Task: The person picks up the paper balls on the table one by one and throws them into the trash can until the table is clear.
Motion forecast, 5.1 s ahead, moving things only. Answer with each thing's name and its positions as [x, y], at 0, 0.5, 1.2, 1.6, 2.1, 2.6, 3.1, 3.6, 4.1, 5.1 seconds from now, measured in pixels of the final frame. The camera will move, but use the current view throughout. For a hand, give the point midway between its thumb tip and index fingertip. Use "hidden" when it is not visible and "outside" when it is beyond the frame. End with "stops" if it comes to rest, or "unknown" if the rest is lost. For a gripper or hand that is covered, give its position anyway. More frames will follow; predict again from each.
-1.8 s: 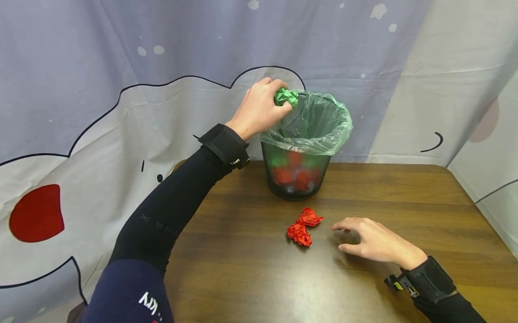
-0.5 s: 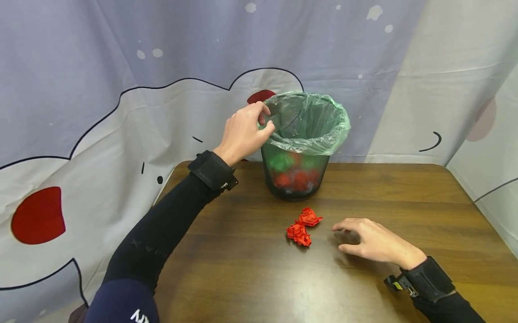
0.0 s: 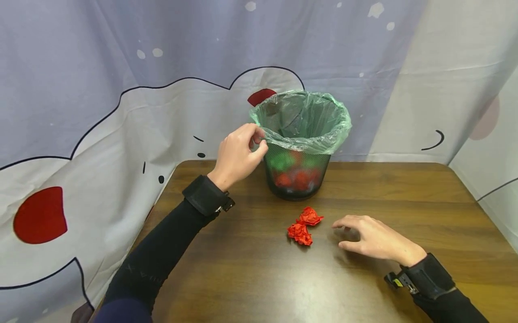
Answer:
red crumpled paper ball: [310, 216] [310, 216] [310, 216] [310, 216] [309, 218] [317, 217] [331, 196] [340, 175] [335, 148] [316, 95]
left hand: [259, 142] [263, 168] [268, 189] [266, 192] [265, 196] [265, 198] [266, 199] [267, 202] [269, 205] [269, 208]
right hand: [331, 235] [329, 232] [318, 220] [307, 214] [304, 218] [312, 217] [327, 199] [336, 178] [334, 154] [313, 102]

